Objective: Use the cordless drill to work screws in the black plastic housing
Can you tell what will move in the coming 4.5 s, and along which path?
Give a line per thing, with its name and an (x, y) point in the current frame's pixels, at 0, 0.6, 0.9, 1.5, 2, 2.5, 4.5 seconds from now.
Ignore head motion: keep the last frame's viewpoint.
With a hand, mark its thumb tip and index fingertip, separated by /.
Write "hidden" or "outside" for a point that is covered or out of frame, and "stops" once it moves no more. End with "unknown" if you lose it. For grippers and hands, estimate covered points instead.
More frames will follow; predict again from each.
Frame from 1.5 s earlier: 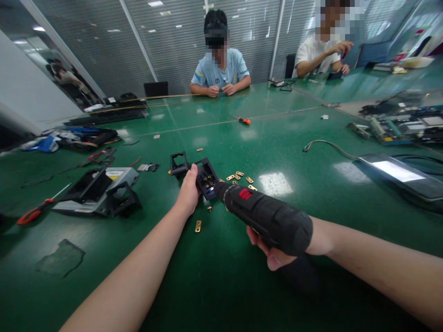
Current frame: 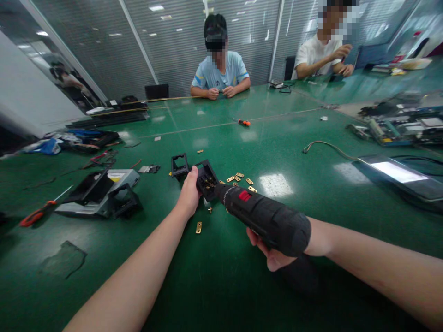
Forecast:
right hand: (271, 287)/(258, 249) (272, 287)/(242, 240) (273, 288)/(256, 251) (272, 287)/(247, 244) (273, 289)/(243, 238) (272, 287)/(254, 245) (265, 290)/(267, 254)

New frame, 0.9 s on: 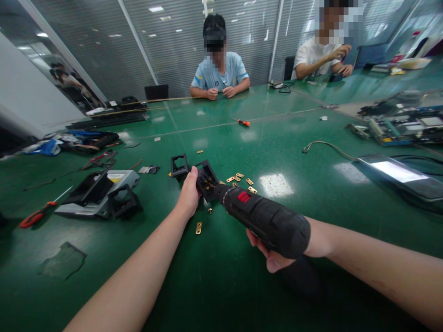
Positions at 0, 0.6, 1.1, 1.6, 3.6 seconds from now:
right hand: (273, 289)/(256, 252) (272, 288)/(247, 245) (273, 290)/(243, 239) (272, 288)/(254, 246) (265, 291)/(267, 254)

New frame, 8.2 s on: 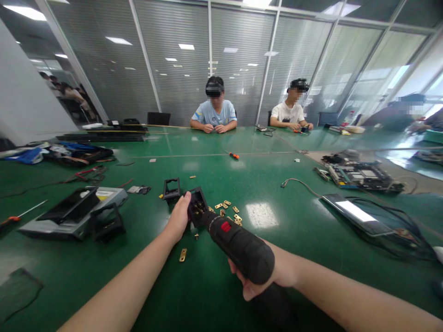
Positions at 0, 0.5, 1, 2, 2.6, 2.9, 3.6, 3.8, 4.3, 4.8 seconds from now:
black cordless drill: (242, 250) (247, 250) (251, 251) (247, 252) (241, 246) (237, 249) (239, 248) (232, 260) (227, 262) (229, 264)
right hand: (247, 316)/(237, 277) (249, 321)/(241, 276) (248, 313)/(245, 282) (248, 312)/(241, 279) (245, 308)/(234, 276) (240, 308)/(234, 277) (246, 306)/(235, 270) (236, 307)/(224, 262) (222, 298)/(218, 230) (222, 313)/(223, 274)

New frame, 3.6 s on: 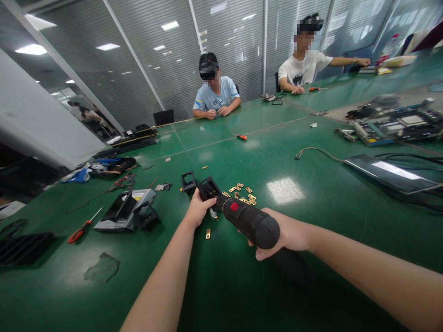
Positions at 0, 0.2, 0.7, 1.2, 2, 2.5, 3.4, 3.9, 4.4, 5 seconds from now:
black cordless drill: (251, 223) (244, 233) (240, 236) (242, 236) (246, 241) (246, 242) (250, 239) (252, 238) (255, 229) (255, 228)
left hand: (219, 199)/(212, 189) (219, 199)/(212, 188) (219, 199)/(211, 189) (219, 198)/(210, 189) (219, 198)/(211, 190) (219, 199)/(210, 189) (219, 201)/(211, 190) (219, 200)/(212, 189) (217, 199)/(212, 186) (205, 183)/(212, 183)
right hand: (261, 266)/(250, 241) (251, 267)/(238, 235) (239, 262)/(230, 211) (238, 271)/(238, 244) (241, 269)/(236, 245) (240, 273)/(236, 246) (239, 273)/(239, 248) (240, 265)/(238, 244) (249, 266)/(248, 244) (253, 285)/(252, 259)

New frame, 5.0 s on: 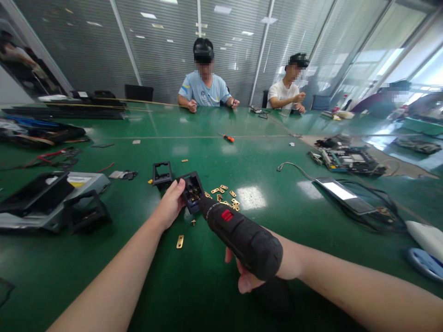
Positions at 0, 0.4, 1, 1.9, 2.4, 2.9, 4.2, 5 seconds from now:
black cordless drill: (246, 241) (246, 244) (245, 245) (244, 244) (243, 245) (242, 245) (258, 227) (262, 232)
left hand: (186, 179)/(192, 181) (186, 178)/(192, 181) (186, 179)/(192, 181) (184, 179)/(190, 182) (184, 178)/(190, 183) (183, 177)/(189, 183) (188, 182)/(189, 183) (197, 200)/(192, 183)
right hand: (245, 320)/(239, 280) (241, 324)/(244, 278) (246, 329)/(242, 277) (246, 321)/(245, 276) (243, 316)/(236, 276) (243, 313)/(235, 275) (240, 267)/(227, 242) (238, 260)/(233, 247)

